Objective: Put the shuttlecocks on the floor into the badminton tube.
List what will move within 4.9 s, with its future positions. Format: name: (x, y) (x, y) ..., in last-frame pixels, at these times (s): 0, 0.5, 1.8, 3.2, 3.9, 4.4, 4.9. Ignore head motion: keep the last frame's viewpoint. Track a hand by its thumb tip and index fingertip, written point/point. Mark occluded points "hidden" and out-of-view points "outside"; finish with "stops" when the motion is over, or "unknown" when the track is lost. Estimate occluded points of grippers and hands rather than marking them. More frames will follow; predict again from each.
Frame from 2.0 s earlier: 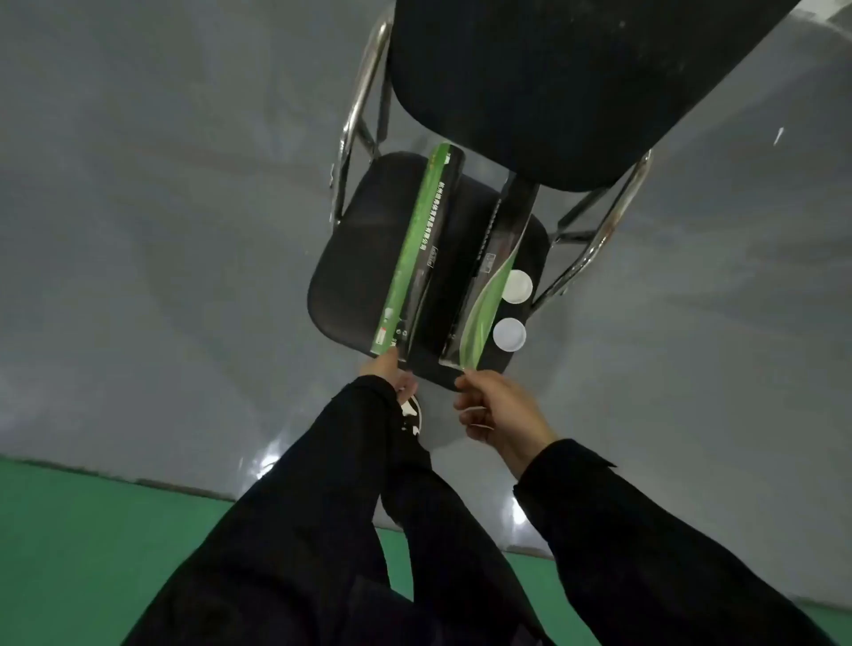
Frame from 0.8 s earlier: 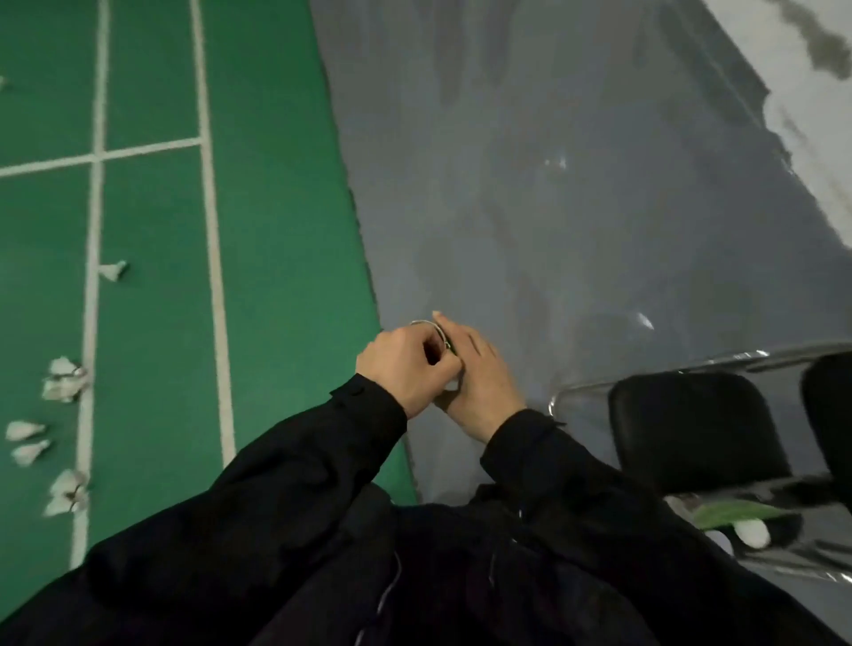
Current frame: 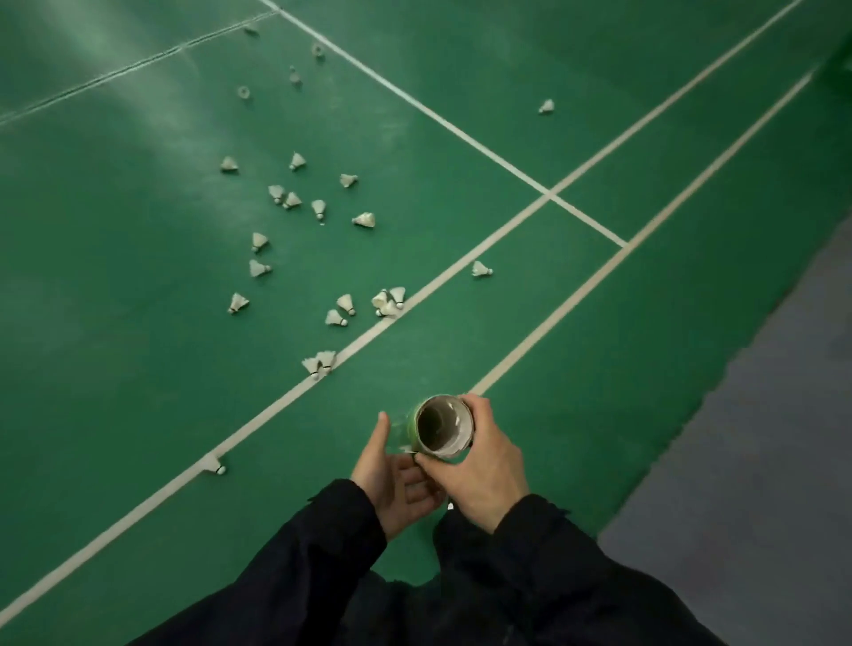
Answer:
green and black shuttlecock tube: (429, 425) (245, 344) (226, 386) (218, 413) (207, 427) (154, 487) (184, 539)
white shuttlecock: (311, 366) (311, 366) (306, 366) (283, 362) (248, 390) hidden hidden
white shuttlecock: (325, 362) (325, 362) (325, 362) (279, 369) (246, 392) hidden hidden
left hand: (393, 413)/(444, 463) (238, 337)/(285, 347) (245, 377)/(249, 383) (233, 394)/(238, 400) (220, 405)/(228, 410) (168, 459)/(176, 466) (189, 514)/(201, 517)
right hand: (413, 458)/(449, 405) (253, 363)/(258, 321) (305, 369)/(308, 368) (289, 366)/(288, 366) (255, 396)/(254, 395) (212, 420)/(208, 422) (216, 468)/(209, 463)

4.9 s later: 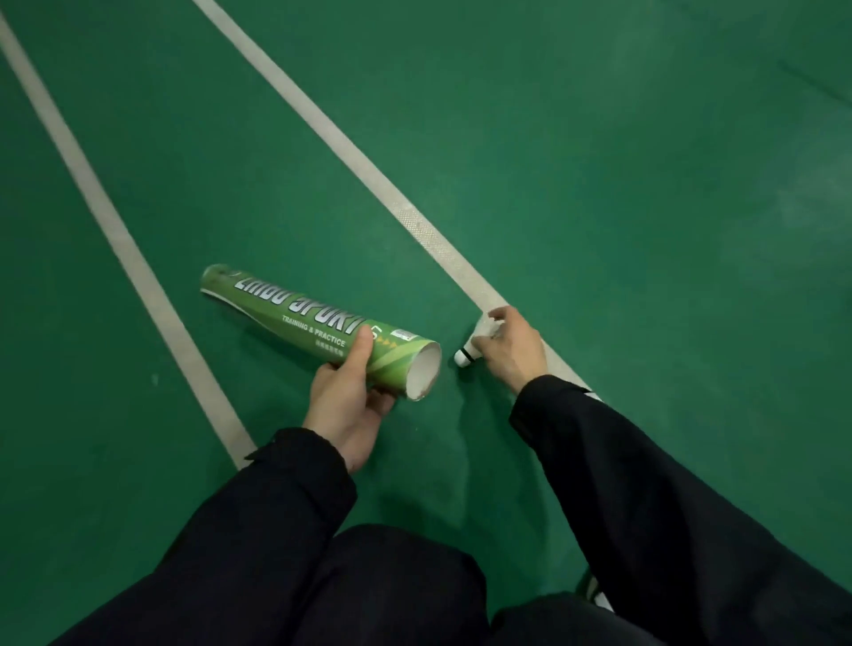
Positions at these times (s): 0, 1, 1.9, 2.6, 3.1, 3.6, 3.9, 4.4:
green and black shuttlecock tube: (319, 330) outside outside outside outside outside outside outside
left hand: (370, 329)/(371, 345) outside outside outside outside outside outside outside
right hand: (476, 339)/(488, 318) outside outside outside outside outside outside outside

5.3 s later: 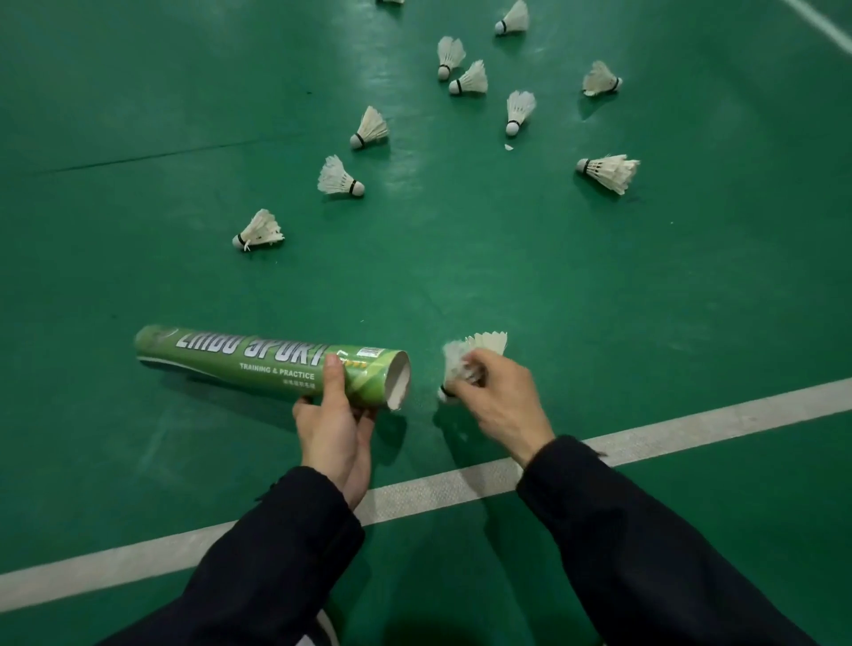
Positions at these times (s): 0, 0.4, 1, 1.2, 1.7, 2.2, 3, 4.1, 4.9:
green and black shuttlecock tube: (273, 365) (342, 349) (316, 356) (304, 360) (379, 353) (686, 246) (839, 340) outside (514, 44)
white shuttlecock: (489, 345) (489, 345) (488, 382) (483, 367) hidden hidden hidden hidden hidden
left hand: (334, 359)/(331, 374) (394, 357)/(395, 368) (369, 358)/(360, 372) (365, 353)/(359, 371) (437, 374)/(422, 382) (743, 316)/(682, 315) outside/(848, 396) outside (554, 52)/(550, 86)
right hand: (453, 378)/(458, 374) (434, 440)/(424, 429) (499, 368)/(493, 336) (504, 385)/(506, 378) (450, 449)/(434, 435) (705, 404)/(694, 382) outside outside (612, 158)/(635, 178)

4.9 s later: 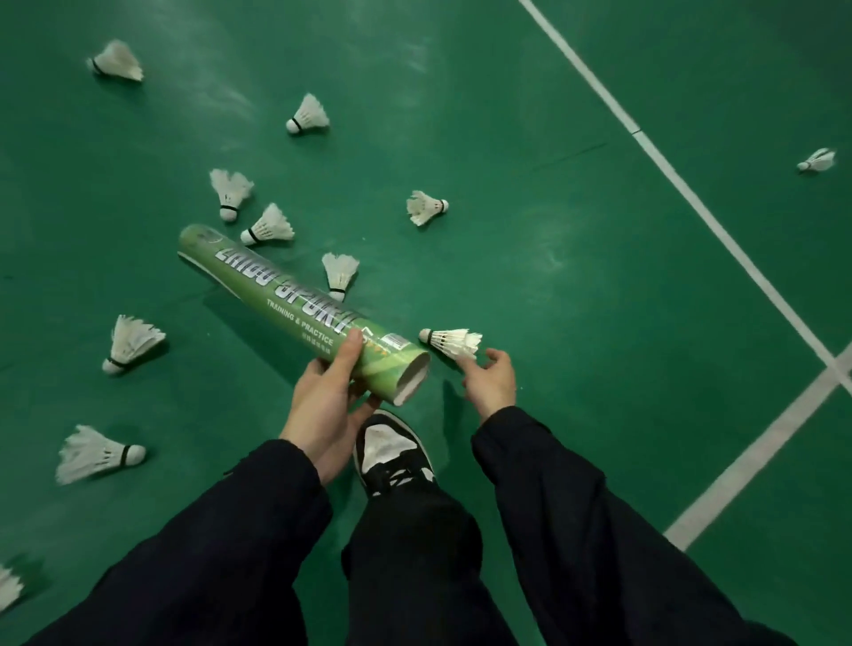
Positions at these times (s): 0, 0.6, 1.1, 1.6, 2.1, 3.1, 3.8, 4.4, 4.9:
green and black shuttlecock tube: (304, 313) (223, 325) (241, 309) (202, 383) (168, 416) outside outside outside outside
thick cream shuttlecock: (453, 344) (379, 352) hidden hidden hidden hidden hidden hidden hidden
white shuttlecock: (96, 454) (96, 454) (96, 454) (96, 454) (96, 454) (96, 454) outside hidden hidden
left hand: (359, 335)/(365, 345) (297, 321)/(301, 343) (247, 304)/(258, 326) outside outside outside outside outside outside
right hand: (454, 355)/(480, 355) (368, 376)/(363, 365) (345, 343)/(339, 331) (364, 378)/(359, 356) (328, 390)/(320, 375) (68, 530)/(80, 525) outside (7, 630)/outside (36, 611)/(41, 610)

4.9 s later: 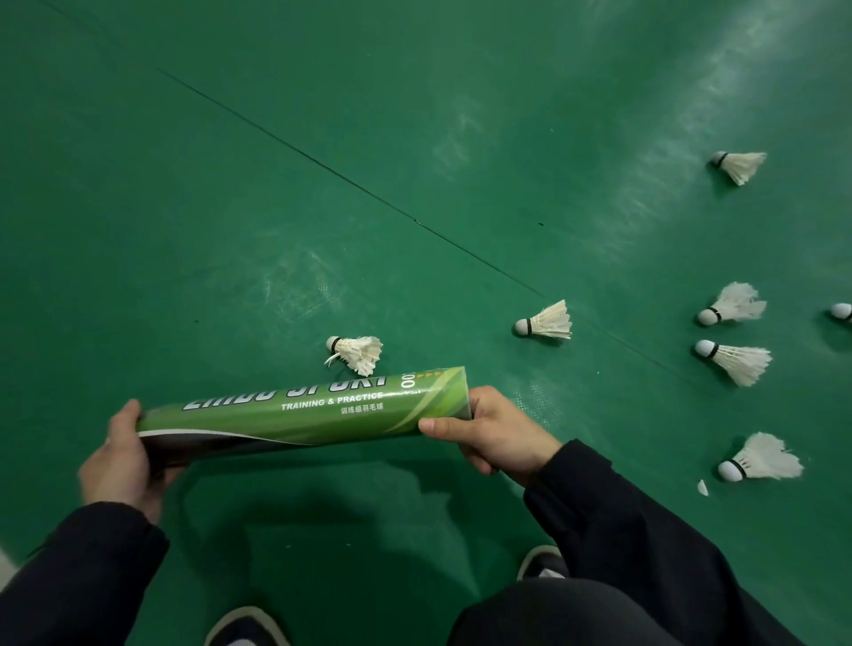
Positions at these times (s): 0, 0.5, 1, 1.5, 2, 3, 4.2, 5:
green and black shuttlecock tube: (304, 416) (240, 425) (181, 456) (233, 454) (249, 445) (250, 443) (332, 392) (345, 405)
shuttlecock with broken feathers: (355, 353) (355, 353) (346, 350) (388, 363) (402, 374) hidden hidden hidden
left hand: (140, 400)/(152, 419) (86, 457)/(96, 467) (13, 529)/(32, 531) (58, 503)/(72, 513) (64, 483)/(76, 497) (38, 463)/(79, 477) (186, 421)/(219, 388) (198, 415)/(215, 424)
right hand: (421, 425)/(413, 422) (369, 384)/(355, 368) (362, 375)/(326, 359) (403, 358)/(377, 351) (379, 372)/(398, 341) (363, 422)/(365, 429) (491, 355)/(482, 358) (494, 363)/(479, 356)

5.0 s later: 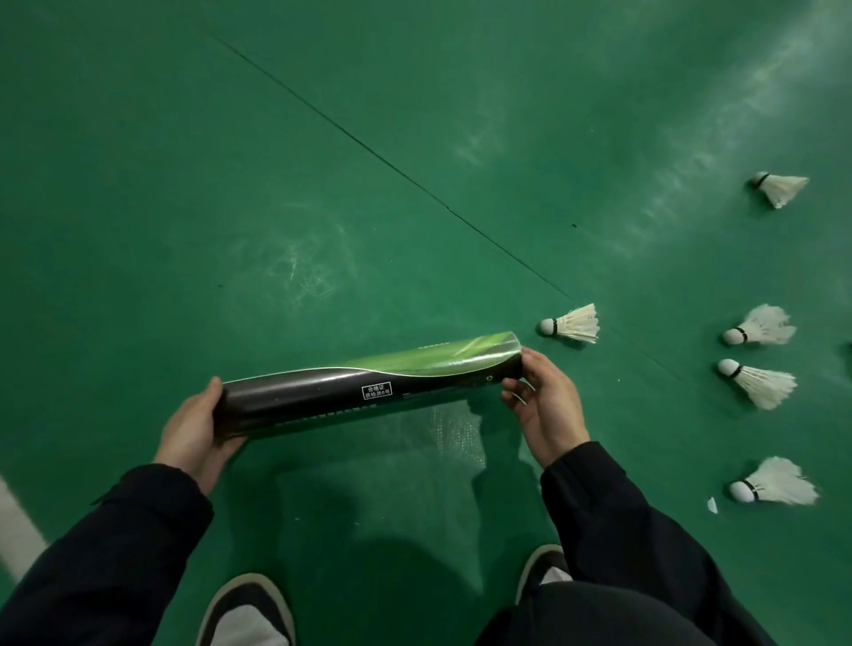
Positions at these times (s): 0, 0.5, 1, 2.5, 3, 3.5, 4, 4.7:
green and black shuttlecock tube: (369, 384) (332, 377) (330, 381) (315, 400) (319, 403) (309, 403) (323, 383) (375, 389)
cream shuttlecock: (571, 324) (571, 324) (571, 324) (545, 315) (488, 368) (488, 370) (524, 318) (524, 318)
left hand: (221, 378)/(237, 389) (174, 391)/(192, 409) (174, 394)/(192, 409) (149, 414)/(172, 425) (160, 409)/(179, 426) (108, 401)/(148, 428) (147, 390)/(177, 415) (227, 373)/(247, 382)
right hand: (523, 357)/(507, 349) (448, 388)/(488, 337) (444, 388)/(497, 331) (563, 310)/(554, 310) (484, 366)/(496, 356) (475, 373)/(475, 359) (512, 372)/(513, 357) (505, 383)/(509, 363)

